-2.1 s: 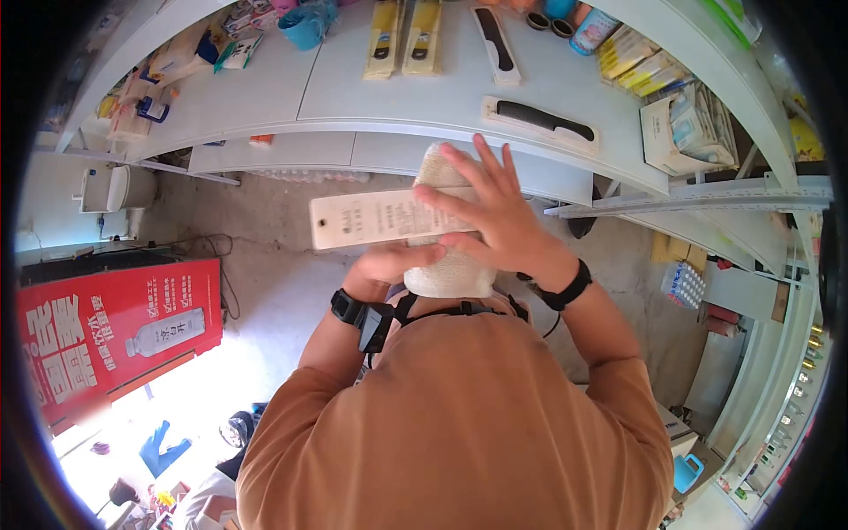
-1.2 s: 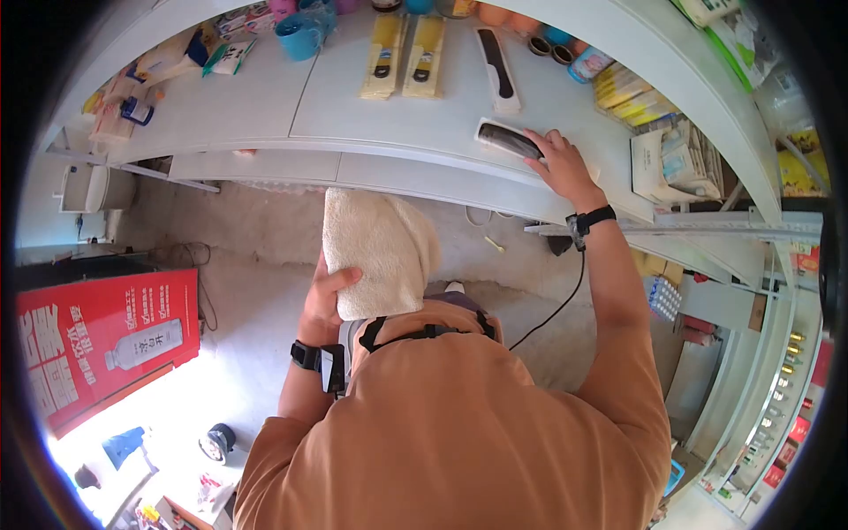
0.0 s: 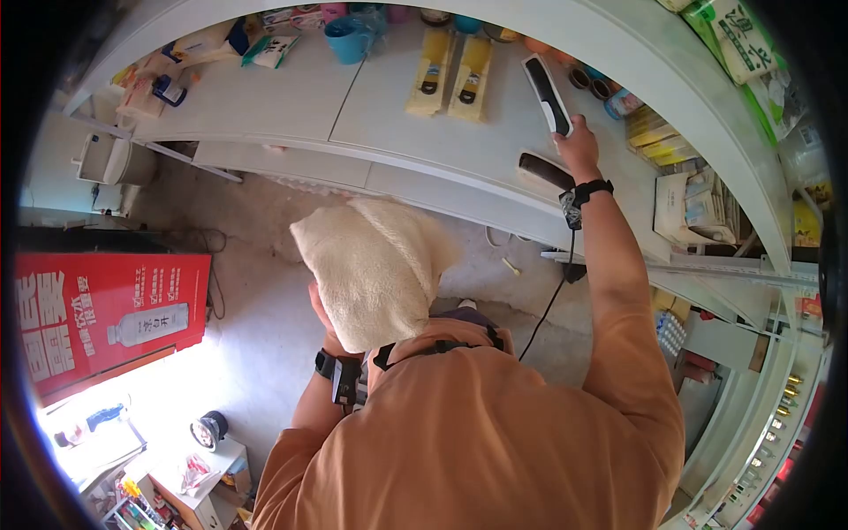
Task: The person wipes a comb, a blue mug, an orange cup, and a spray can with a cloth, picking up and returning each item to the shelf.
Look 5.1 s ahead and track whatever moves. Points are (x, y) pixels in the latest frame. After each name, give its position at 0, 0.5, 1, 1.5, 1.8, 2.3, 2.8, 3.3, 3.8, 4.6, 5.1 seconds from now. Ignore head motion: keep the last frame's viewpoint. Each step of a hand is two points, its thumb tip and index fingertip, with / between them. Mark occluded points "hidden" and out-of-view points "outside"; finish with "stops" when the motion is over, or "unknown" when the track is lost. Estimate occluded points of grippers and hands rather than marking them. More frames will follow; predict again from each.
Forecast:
cream cloth: (375, 269) (377, 273) (437, 253) (472, 236) (498, 252) (504, 264) (477, 236) (573, 257) (582, 265) (582, 298) (584, 308)
black comb in white packaging: (547, 97) (547, 101) (551, 143) (531, 247) (540, 256) (564, 254) (565, 257) (611, 214) (599, 206) (610, 242) (624, 249)
left hand: (314, 276)/(351, 247) (317, 287)/(357, 251) (394, 238)/(436, 225) (446, 205)/(484, 192) (473, 226)/(503, 214) (512, 247)/(518, 225) (503, 260)/(493, 212) (554, 287)/(582, 239) (553, 294)/(603, 262) (537, 321)/(600, 296) (547, 340)/(588, 303)
right hand: (554, 136)/(572, 122) (562, 137)/(571, 125) (565, 201)/(568, 166) (540, 309)/(546, 273) (542, 311)/(551, 275) (551, 293)/(564, 256) (547, 298)/(575, 248) (582, 291)/(569, 245) (588, 280)/(559, 253) (609, 254)/(570, 222) (621, 256)/(604, 213)

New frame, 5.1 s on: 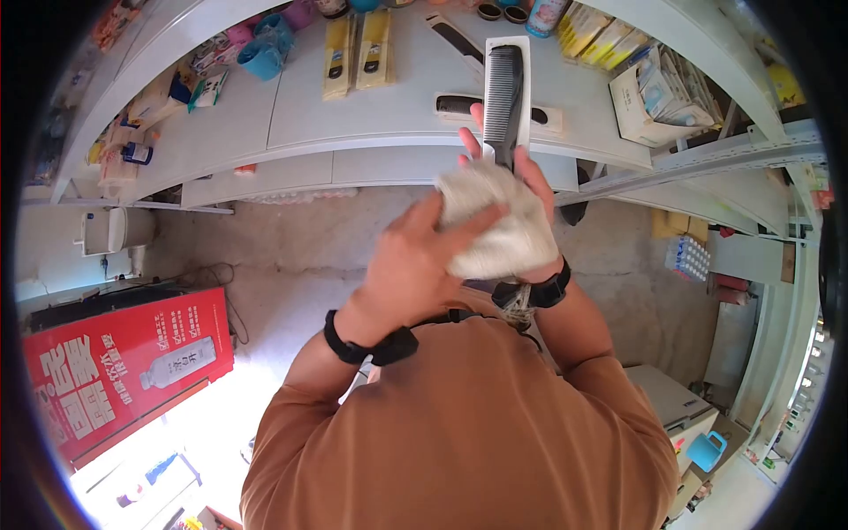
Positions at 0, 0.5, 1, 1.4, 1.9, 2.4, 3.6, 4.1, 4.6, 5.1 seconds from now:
cream cloth: (497, 219) (424, 193) (442, 244) (427, 245) (410, 237) (384, 232) (336, 244) (322, 253) (343, 240) (417, 227)
black comb in white packaging: (502, 132) (460, 161) (446, 156) (441, 175) (434, 169) (429, 174) (491, 108) (499, 108) stops
black comb in white packaging: (464, 44) (464, 44) (464, 44) (464, 44) (464, 44) (464, 44) (464, 44) (460, 42) (431, 50) (397, 180)
left hand: (468, 266)/(492, 210) (409, 168)/(428, 159) (430, 190)/(448, 178) (417, 195)/(444, 189) (404, 192)/(428, 186) (363, 210)/(386, 202) (319, 236)/(334, 231) (290, 252)/(317, 237) (316, 236)/(338, 225) (389, 192)/(417, 183)
right hand: (523, 147)/(494, 112) (469, 190)/(488, 127) (455, 208)/(466, 139) (450, 227)/(458, 161) (435, 227)/(449, 155) (433, 206)/(429, 159) (499, 117)/(491, 94) (485, 77)/(494, 50) (470, 76)/(468, 61) (462, 237)/(453, 183)

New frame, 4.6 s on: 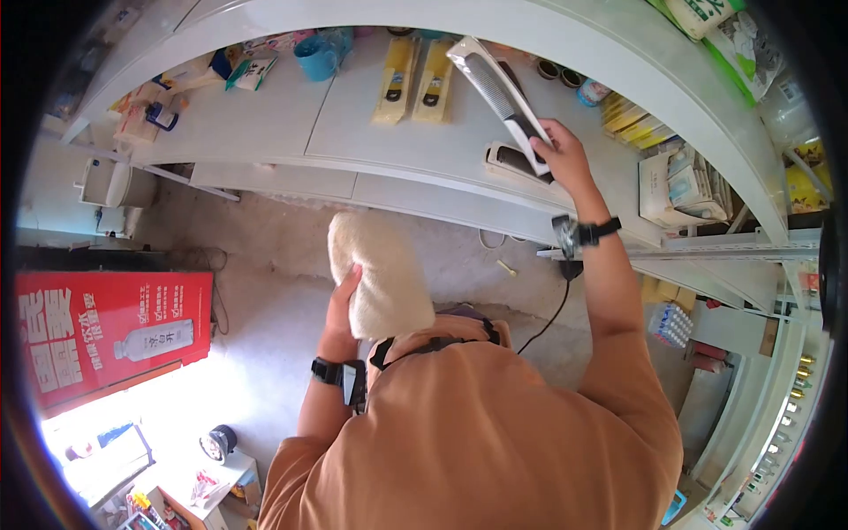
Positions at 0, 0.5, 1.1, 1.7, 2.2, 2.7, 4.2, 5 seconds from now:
cream cloth: (380, 274) (464, 281) (446, 291) (482, 342) (459, 299) (447, 295) (492, 344) (447, 305)
black comb in white packaging: (504, 107) (470, 235) (493, 272) (427, 243) (481, 222) (472, 244) (449, 251) (517, 248)
left hand: (357, 266)/(376, 257) (448, 245)/(470, 239) (419, 266)/(449, 250) (492, 299)/(497, 282) (448, 271)/(467, 262) (426, 272)/(443, 260) (496, 313)/(500, 286) (424, 285)/(445, 271)
right hand: (530, 140)/(530, 124) (507, 301)/(513, 252) (532, 329)/(536, 294) (487, 309)/(486, 262) (503, 300)/(530, 242) (530, 302)/(523, 279) (508, 332)/(506, 293) (569, 281)/(561, 261)

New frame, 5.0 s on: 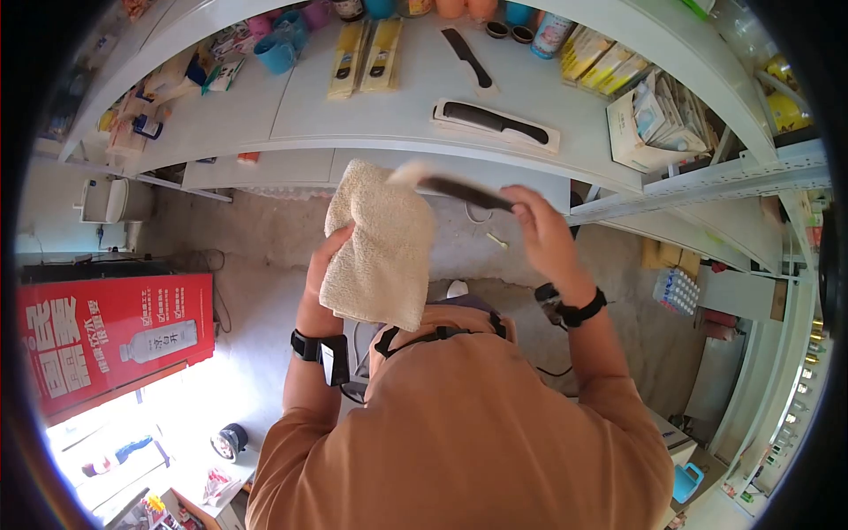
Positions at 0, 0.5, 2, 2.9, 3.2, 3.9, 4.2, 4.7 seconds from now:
cream cloth: (379, 245) (343, 261) (321, 228) (366, 230) (399, 253) (422, 214) (388, 112) (475, 199)
black comb in white packaging: (464, 192) (496, 118) (503, 123) stops
black comb in white packaging: (468, 58) (468, 58) (445, 51) (423, 192) (393, 199) (428, 118) (437, 198) (487, 117)
left hand: (350, 224)/(377, 213) (321, 249)/(341, 239) (297, 218)/(318, 213) (330, 190)/(353, 177) (365, 212)/(386, 200) (427, 249)/(456, 233) (386, 167)/(422, 126) (455, 235)/(509, 215)
right hand: (516, 214)/(500, 191) (512, 135)/(515, 111) (470, 83)/(467, 64) (489, 253)/(461, 222) (478, 261)/(443, 237) (469, 226)/(459, 188) (469, 217)/(438, 179) (558, 191)/(505, 160)

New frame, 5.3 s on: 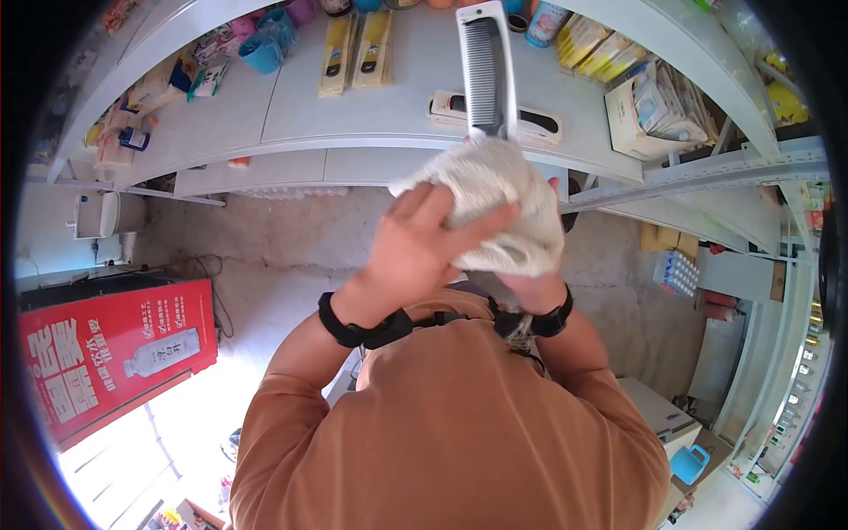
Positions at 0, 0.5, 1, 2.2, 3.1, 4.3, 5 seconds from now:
cream cloth: (493, 203) (390, 190) (418, 219) (418, 177) (302, 246) (322, 216) (314, 243)
black comb in white packaging: (490, 106) (432, 168) (426, 173) (436, 114) (481, 112) (476, 100) (430, 36)
left hand: (460, 248)/(511, 206) (361, 163)/(389, 153) (384, 177)/(411, 165) (437, 236)/(450, 192) (297, 245)/(299, 232) (310, 206)/(325, 197) (298, 240)/(309, 232)
right hand: (562, 183)/(505, 148) (488, 220)/(474, 188) (472, 236)/(473, 184) (482, 218)/(442, 202) (512, 134)/(507, 97) (494, 123)/(490, 97) (414, 41)/(449, 18)

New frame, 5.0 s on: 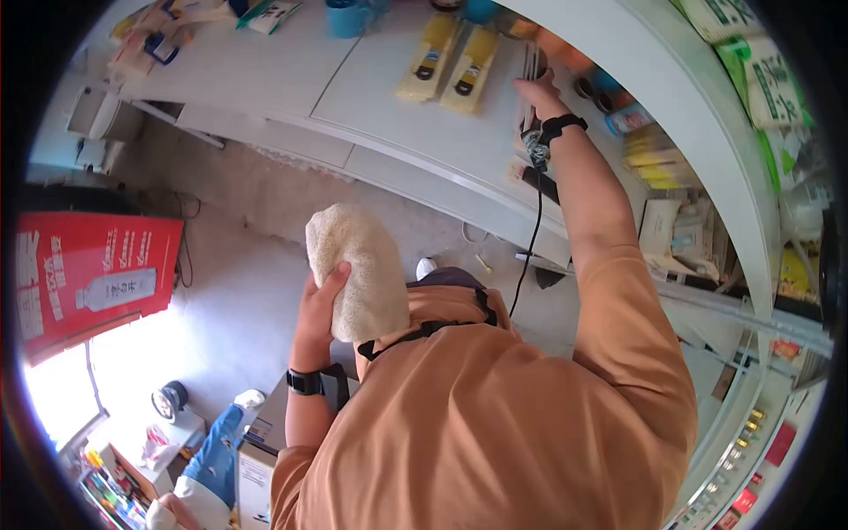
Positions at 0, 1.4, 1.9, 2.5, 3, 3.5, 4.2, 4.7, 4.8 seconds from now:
cream cloth: (358, 272) (400, 225) (331, 253) (315, 296) (348, 262) (364, 251) (314, 294) (311, 275) (308, 265)
black comb in white packaging: (531, 82) (509, 84) (509, 84) hidden hidden hidden hidden hidden hidden
black comb in white packaging: (537, 180) (546, 187) (535, 114) (512, 83) stops
blue mug: (481, 9) (481, 9) (481, 9) (481, 9) (481, 9) (481, 9) (469, 3) outside outside
left hand: (344, 266)/(351, 253) (398, 226)/(398, 207) (310, 242)/(327, 235) (290, 290)/(308, 279) (325, 250)/(340, 244) (374, 279)/(345, 242) (316, 305)/(305, 296) (315, 287)/(302, 274) (312, 274)/(300, 260)
right hand: (513, 79)/(552, 70) (544, 201)/(552, 172) (547, 85)/(537, 88) (517, 69)/(537, 64) (538, 145)/(545, 132) (547, 35)/(557, 27) (470, 6)/outside outside (483, 11)/(496, 4)

